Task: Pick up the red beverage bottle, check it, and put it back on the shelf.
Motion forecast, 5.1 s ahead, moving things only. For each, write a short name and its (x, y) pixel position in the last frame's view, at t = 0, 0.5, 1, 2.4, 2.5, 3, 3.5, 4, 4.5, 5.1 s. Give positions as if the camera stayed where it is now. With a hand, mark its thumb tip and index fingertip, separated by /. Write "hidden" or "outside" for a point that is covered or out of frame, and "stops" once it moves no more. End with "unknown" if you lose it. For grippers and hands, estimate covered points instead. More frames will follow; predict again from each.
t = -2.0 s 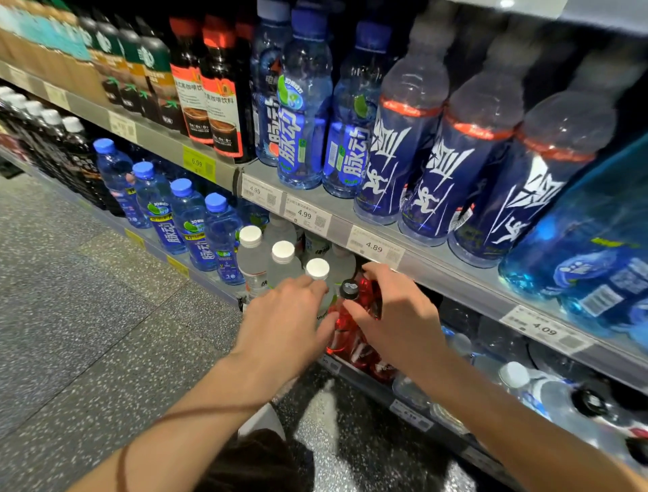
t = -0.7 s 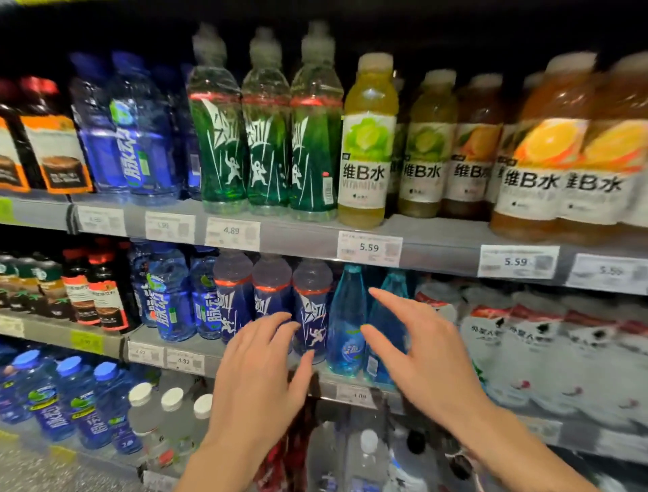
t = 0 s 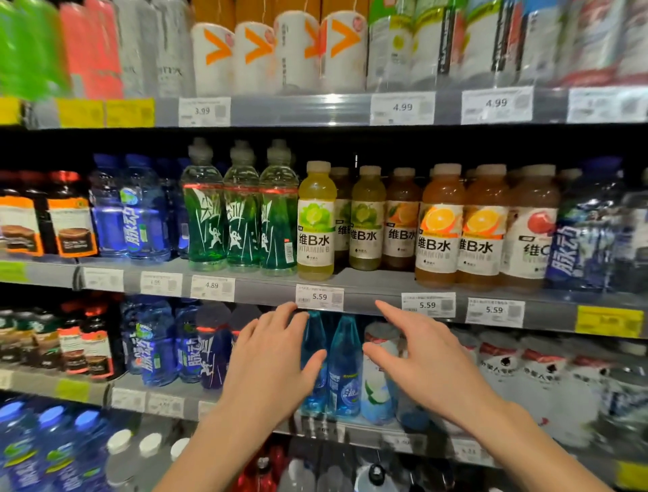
orange vitamin B bottle: (439, 227) (439, 227) (439, 227) (437, 228) (436, 228) (403, 229) stops
orange vitamin B bottle: (484, 229) (484, 229) (484, 229) (484, 229) (484, 229) (484, 229) (486, 230) (454, 232) (449, 229) (449, 229)
cherry vitamin C bottle: (529, 230) (529, 230) (529, 230) (529, 230) (529, 230) (529, 230) (529, 230) (529, 230) (530, 232) (505, 231)
left hand: (329, 346)/(311, 306) (356, 345)/(335, 291) (346, 274)/(318, 236) (454, 257)/(424, 237) (450, 257)/(426, 236) (416, 257)/(401, 232) (495, 265)/(480, 233) (469, 256)/(452, 235) (538, 256)/(531, 221) (517, 261)/(521, 237)
right hand: (364, 339)/(376, 289) (393, 348)/(402, 304) (455, 330)/(454, 293) (456, 267)/(446, 265) (459, 275)/(438, 261) (499, 259)/(504, 227) (500, 262)/(509, 233) (514, 270)/(513, 237) (546, 263)/(556, 233) (538, 270)/(531, 240)

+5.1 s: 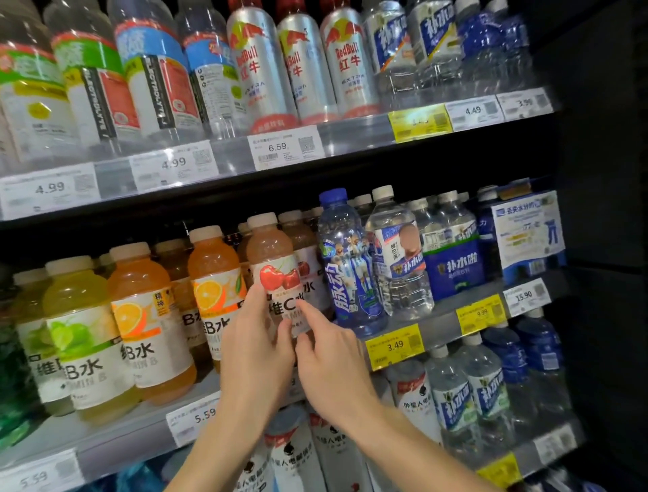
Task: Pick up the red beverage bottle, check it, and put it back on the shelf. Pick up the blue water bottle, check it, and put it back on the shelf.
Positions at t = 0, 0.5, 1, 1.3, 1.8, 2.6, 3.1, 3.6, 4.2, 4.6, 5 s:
blue Mizone bottle with printed figures: (348, 264) (348, 264) (347, 263) (343, 261) (260, 266) outside outside outside outside outside outside
left hand: (289, 318)/(284, 291) (322, 324)/(305, 283) (371, 289)/(343, 270) (365, 295)/(335, 269) (281, 331)/(261, 287) outside outside outside outside outside outside
right hand: (304, 325)/(295, 291) (351, 314)/(347, 298) (373, 312)/(379, 270) (352, 315)/(368, 267) (257, 356)/(282, 271) outside outside outside outside outside outside

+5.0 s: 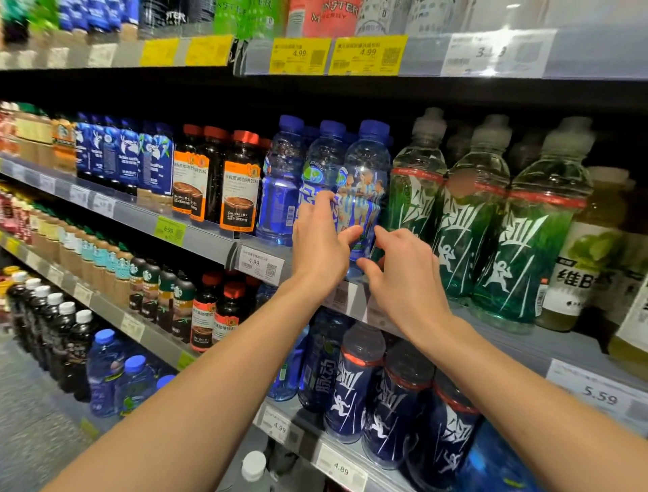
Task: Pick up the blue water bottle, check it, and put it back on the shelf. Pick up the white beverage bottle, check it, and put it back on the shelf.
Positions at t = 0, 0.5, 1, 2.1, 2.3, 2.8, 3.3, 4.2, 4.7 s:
left hand: (357, 224)/(333, 195) (366, 228)/(326, 196) (471, 294)/(457, 262) outside outside outside outside outside outside
right hand: (361, 253)/(373, 240) (380, 259)/(384, 252) (482, 288)/(485, 250) outside outside outside outside outside outside

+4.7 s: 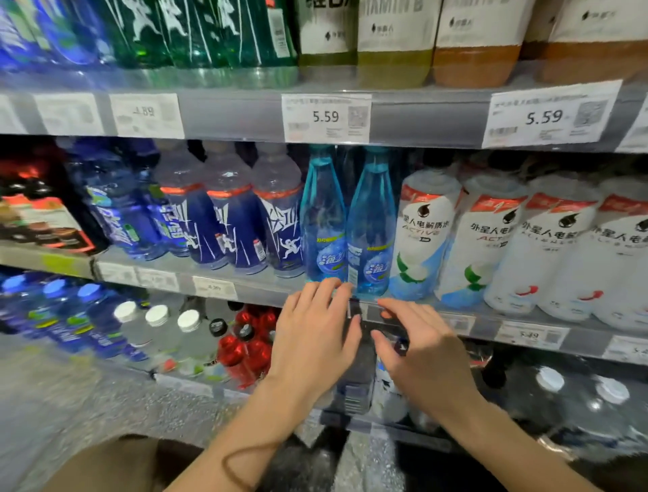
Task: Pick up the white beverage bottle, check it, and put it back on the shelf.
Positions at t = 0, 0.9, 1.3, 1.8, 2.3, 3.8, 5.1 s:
white Alienergy bottle with peach picture: (432, 398) (432, 398) (432, 398) (436, 399) (441, 401) (473, 310) (497, 276)
left hand: (355, 316)/(344, 289) (305, 386)/(292, 350) (380, 381)/(367, 343) (460, 402)/(466, 348) (451, 386)/(447, 371) (493, 357)/(481, 293) (460, 240)/(418, 184)
right hand: (378, 331)/(380, 303) (375, 362)/(368, 335) (446, 384)/(443, 359) (546, 420)/(539, 366) (554, 423)/(549, 362) (490, 352)/(509, 265) (492, 310)/(517, 262)

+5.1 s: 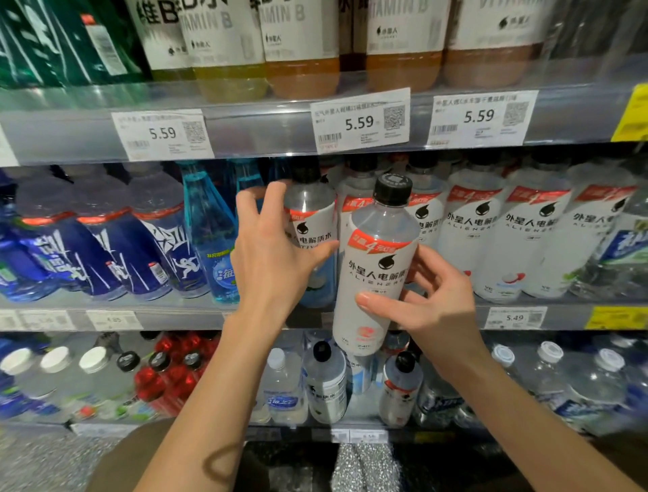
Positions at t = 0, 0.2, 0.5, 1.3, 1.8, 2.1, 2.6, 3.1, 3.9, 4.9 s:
white Alienergy bottle with peach picture: (374, 269) (380, 263) (377, 250) (314, 251) (314, 241) (312, 234) stops
white and blue Alienergy Active coconut bottle: (312, 235) (309, 242) (269, 263) (263, 380) (270, 375) (269, 369) (270, 363) (277, 356) (365, 374) (361, 392)
left hand: (338, 239)/(291, 190) (336, 260)/(292, 200) (301, 280)/(245, 218) (283, 393)/(252, 331) (292, 387)/(260, 327) (293, 381)/(260, 320) (291, 379)/(259, 318) (303, 373)/(274, 314) (383, 398)/(371, 334) (349, 403)/(349, 359)
right hand: (361, 303)/(379, 254) (366, 296)/(386, 247) (356, 287)/(382, 242) (289, 281)/(324, 233) (290, 268)/(335, 230) (288, 255)/(340, 216) (292, 252)/(340, 218) (315, 267)/(312, 263) (352, 353)/(362, 336) (356, 374)/(363, 360)

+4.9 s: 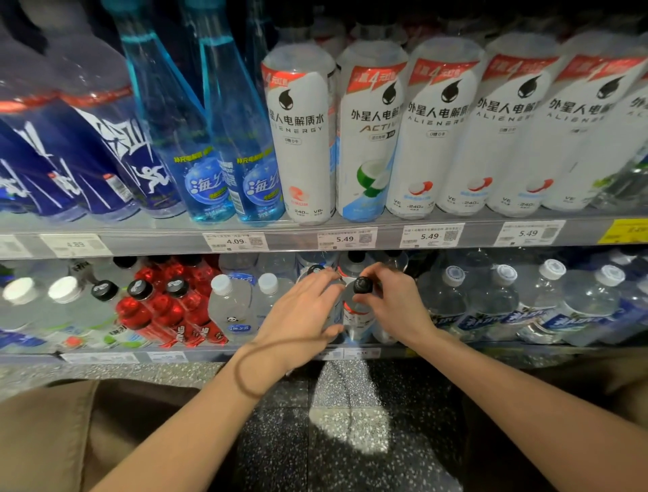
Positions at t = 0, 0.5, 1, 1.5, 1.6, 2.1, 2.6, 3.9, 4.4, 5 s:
white and blue Alienergy Active coconut bottle: (369, 127) (369, 127) (369, 127) (371, 118) (367, 120) (388, 136) (435, 170) (477, 289) (481, 294) (495, 295)
white Alienergy bottle with black cap: (385, 333) (385, 333) (385, 333) (385, 333) (385, 333) (385, 333) (385, 333) (385, 333) (395, 316) (408, 309)
left hand: (347, 323)/(347, 281) (352, 308)/(352, 277) (360, 223)/(352, 196) (366, 207)/(351, 174) (358, 207)/(346, 177) (352, 225)/(337, 191) (410, 258)/(375, 181) (392, 310)/(394, 260) (405, 332)/(403, 272) (435, 333)/(424, 279)
right hand: (354, 296)/(361, 282) (351, 290)/(356, 265) (399, 229)/(396, 201) (351, 117)/(408, 13) (338, 118)/(387, 58) (365, 145)/(422, 49) (427, 166)/(509, 37) (480, 284)/(496, 227) (483, 293)/(496, 241) (495, 297)/(512, 239)

